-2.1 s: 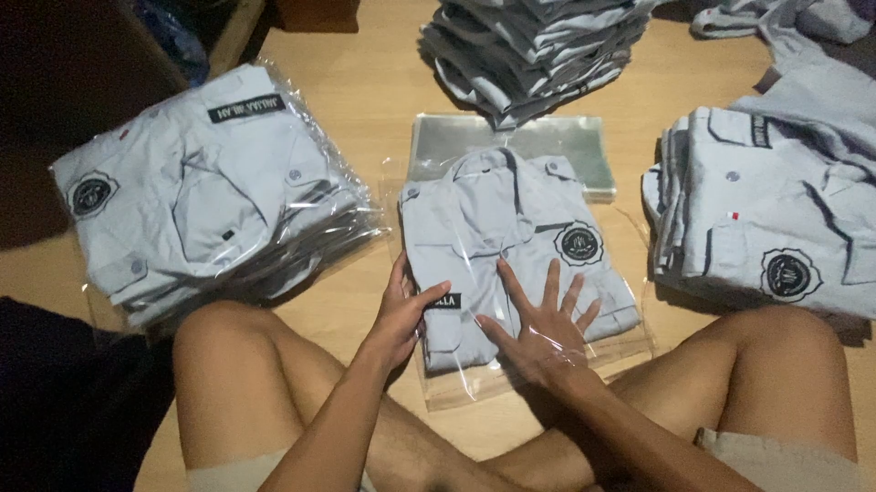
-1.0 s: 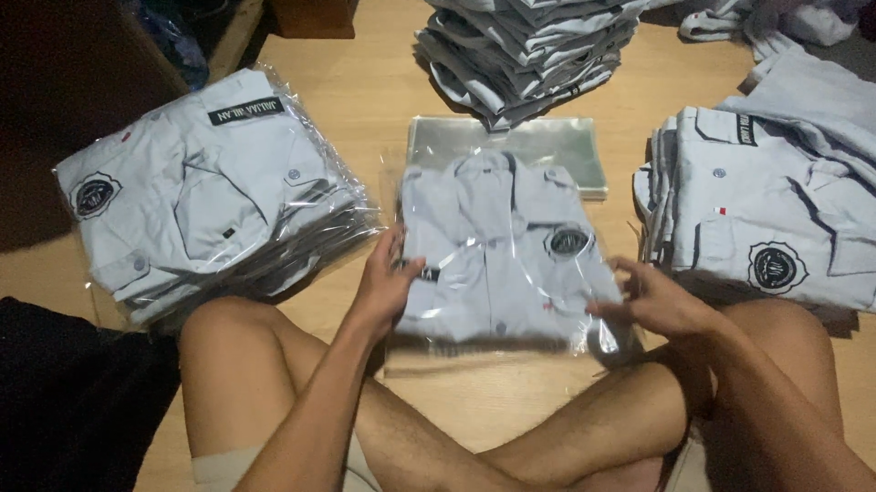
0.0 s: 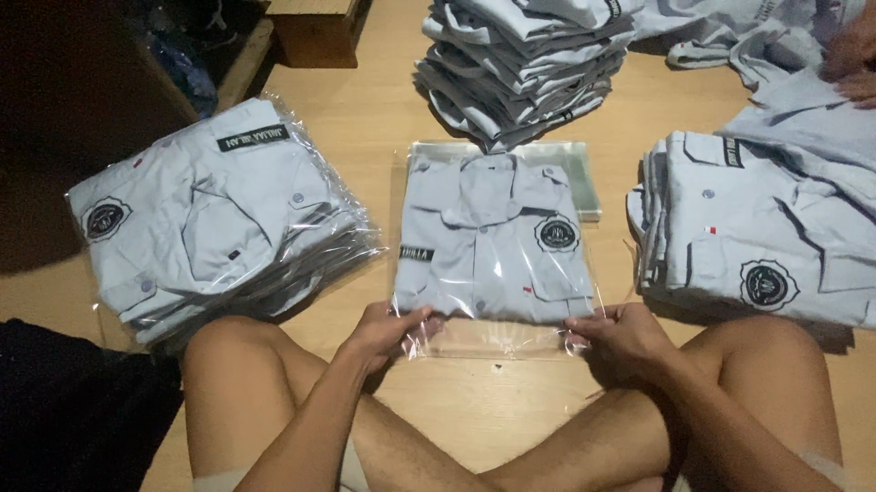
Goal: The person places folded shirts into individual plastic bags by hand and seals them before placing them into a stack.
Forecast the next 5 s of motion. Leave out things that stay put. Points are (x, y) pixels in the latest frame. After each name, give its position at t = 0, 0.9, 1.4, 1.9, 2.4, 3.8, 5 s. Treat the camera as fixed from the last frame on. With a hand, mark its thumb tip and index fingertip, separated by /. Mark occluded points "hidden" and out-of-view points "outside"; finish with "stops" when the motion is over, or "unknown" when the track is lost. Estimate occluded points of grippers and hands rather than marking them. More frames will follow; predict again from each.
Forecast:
folded light blue shirt in clear plastic bag: (493, 243) (500, 245) (487, 316) (484, 322) (476, 305) (491, 302) (490, 246)
left hand: (432, 309)/(426, 305) (422, 288)/(428, 291) (401, 323)/(386, 318) (409, 201)/(399, 196) (393, 195)/(387, 197) (424, 361)/(408, 335) (417, 294)/(405, 302)
right hand: (562, 327)/(574, 335) (572, 331)/(574, 330) (605, 336)/(589, 326) (602, 238)/(614, 237) (611, 223)/(637, 217) (581, 393)/(583, 341) (584, 295)/(594, 258)

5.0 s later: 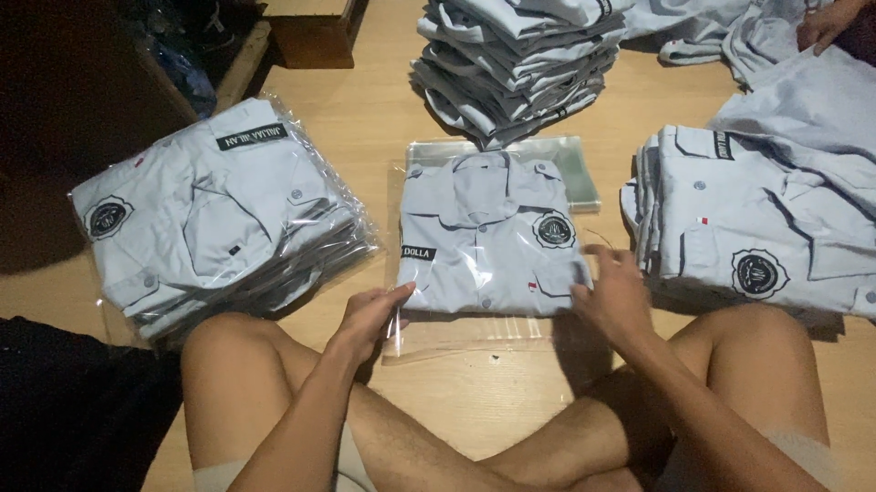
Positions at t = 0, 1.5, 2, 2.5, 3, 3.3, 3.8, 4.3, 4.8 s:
folded light blue shirt in clear plastic bag: (486, 239) (494, 278) (491, 276) (490, 272) (493, 281) (492, 283) (494, 285) (486, 291) (488, 277)
left hand: (414, 286)/(404, 296) (455, 260)/(433, 242) (485, 244)/(476, 213) (483, 237)/(476, 210) (484, 337)/(476, 296) (483, 336)/(473, 293) (485, 339)/(475, 298) (481, 329)/(462, 279) (462, 327)/(447, 292)
right hand: (578, 286)/(587, 249) (578, 267)/(589, 247) (490, 254)/(497, 222) (485, 246)/(497, 219) (618, 312)/(623, 285) (685, 325)/(691, 335) (652, 315)/(681, 309) (521, 320)/(515, 298) (505, 349)/(517, 305)

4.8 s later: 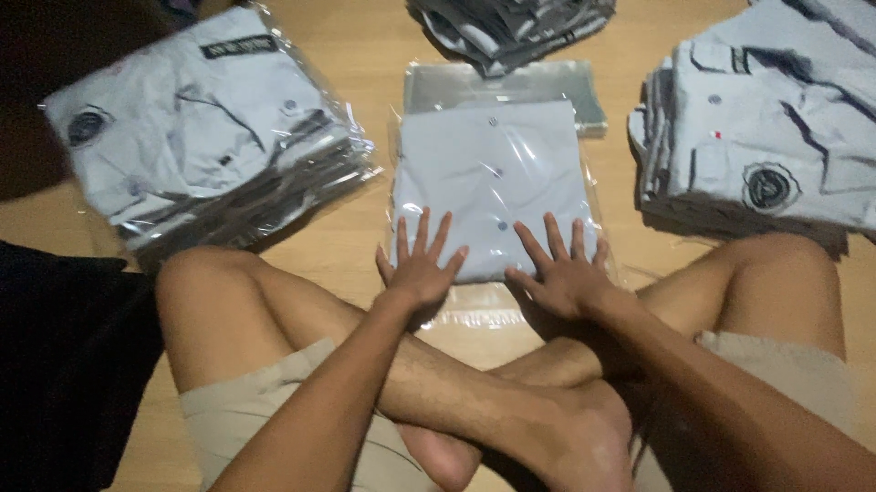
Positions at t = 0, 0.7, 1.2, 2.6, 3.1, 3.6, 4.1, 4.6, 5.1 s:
thin clear adhesive backing strip: hidden hidden hidden hidden hidden (536, 307) (566, 299) (607, 268) (600, 257)
left hand: (464, 245)/(447, 214) (393, 266)/(395, 268) (408, 246)/(406, 240) (411, 268)/(399, 243) (414, 271)/(403, 243) (417, 286)/(403, 247) (424, 314)/(400, 247) (410, 327)/(398, 239) (514, 323)/(550, 284)
right hand: (508, 267)/(520, 227) (417, 304)/(416, 295) (395, 307)/(399, 294) (399, 296)/(403, 289) (399, 295)/(398, 293) (460, 296)/(463, 299) (542, 289)/(555, 297) (599, 249)/(631, 265) (584, 239)/(610, 246)

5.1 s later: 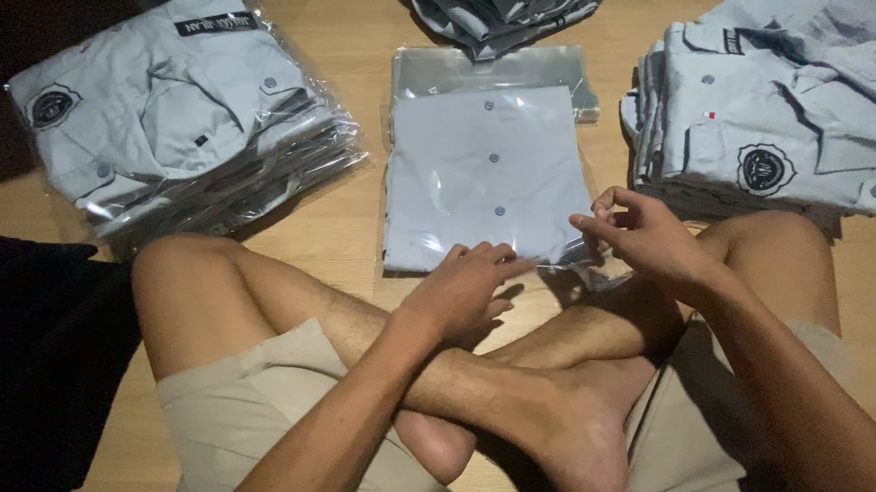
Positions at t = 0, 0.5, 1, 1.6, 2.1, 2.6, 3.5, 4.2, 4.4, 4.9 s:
folded light blue shirt in clear plastic bag: (487, 184) (488, 184) (490, 184) (488, 185) (490, 185) (489, 183) (489, 180) (487, 143) stops
thin clear adhesive backing strip: (591, 239) (658, 230) (683, 190) (685, 196) (728, 188) (678, 228) stops
left hand: (503, 308)/(541, 267) (513, 291)/(528, 275) (483, 281)/(500, 281) (472, 292)/(491, 290) (478, 289)/(497, 287) (479, 289)/(497, 287) (424, 227)/(402, 206) (414, 189)/(387, 181) (399, 207)/(349, 168) (447, 247)/(454, 235)
right hand: (574, 220)/(602, 226) (651, 234)/(681, 223) (693, 204)/(682, 180) (705, 191)/(694, 183) (762, 159)/(739, 157) (795, 146)/(800, 149) (575, 225)/(578, 232) (567, 190)/(580, 186) (589, 201)/(622, 177) (542, 238)/(533, 230)

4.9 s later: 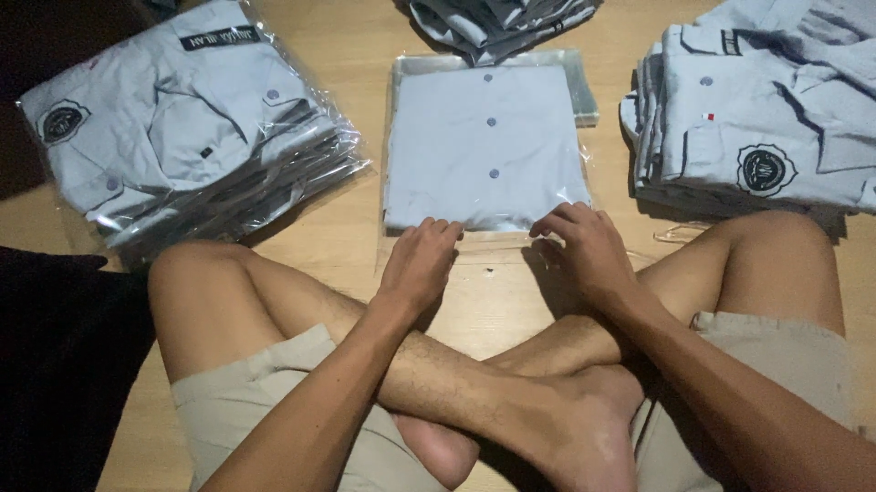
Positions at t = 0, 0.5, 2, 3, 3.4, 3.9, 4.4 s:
left hand: (451, 252)/(458, 240) (453, 250)/(453, 249) (472, 257)/(477, 249) (485, 254)/(493, 227) (493, 262)/(499, 255) (501, 275)/(512, 264) (499, 266)/(500, 259)
right hand: (545, 243)/(535, 235) (546, 242)/(540, 238) (540, 243)/(540, 245) (549, 247)/(547, 245) (541, 252)/(538, 232) (527, 262)/(504, 213) (544, 249)/(539, 243)

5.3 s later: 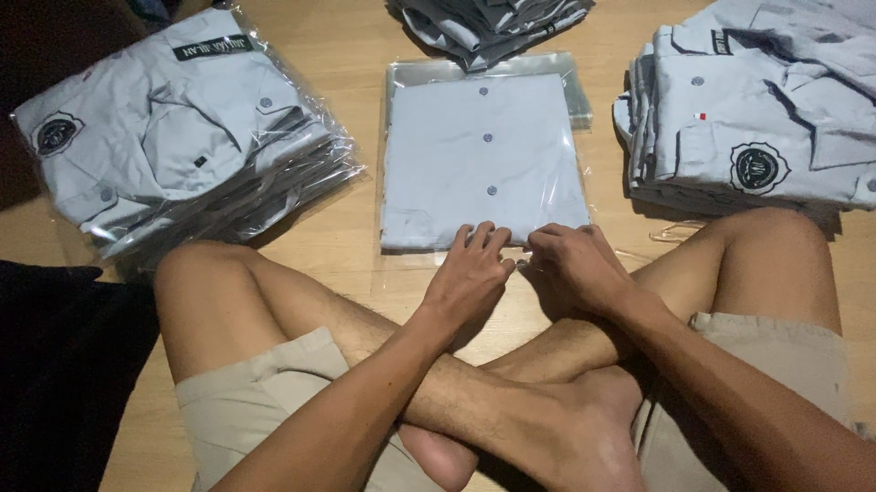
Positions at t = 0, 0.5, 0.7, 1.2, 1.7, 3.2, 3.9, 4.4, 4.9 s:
left hand: (495, 278)/(503, 268) (507, 286)/(517, 274) (508, 285)/(517, 274) (509, 288)/(513, 277) (507, 287)/(510, 279) (421, 281)/(429, 261) (390, 279)/(395, 283) (384, 282)/(389, 282) (375, 285)/(365, 281)
right hand: (537, 264)/(530, 261) (535, 266)/(514, 249) (529, 273)/(512, 257) (536, 285)/(530, 271) (566, 265)/(559, 259) (599, 239)/(596, 225) (601, 267)/(619, 254) (624, 268)/(621, 265) (625, 253)/(624, 252)

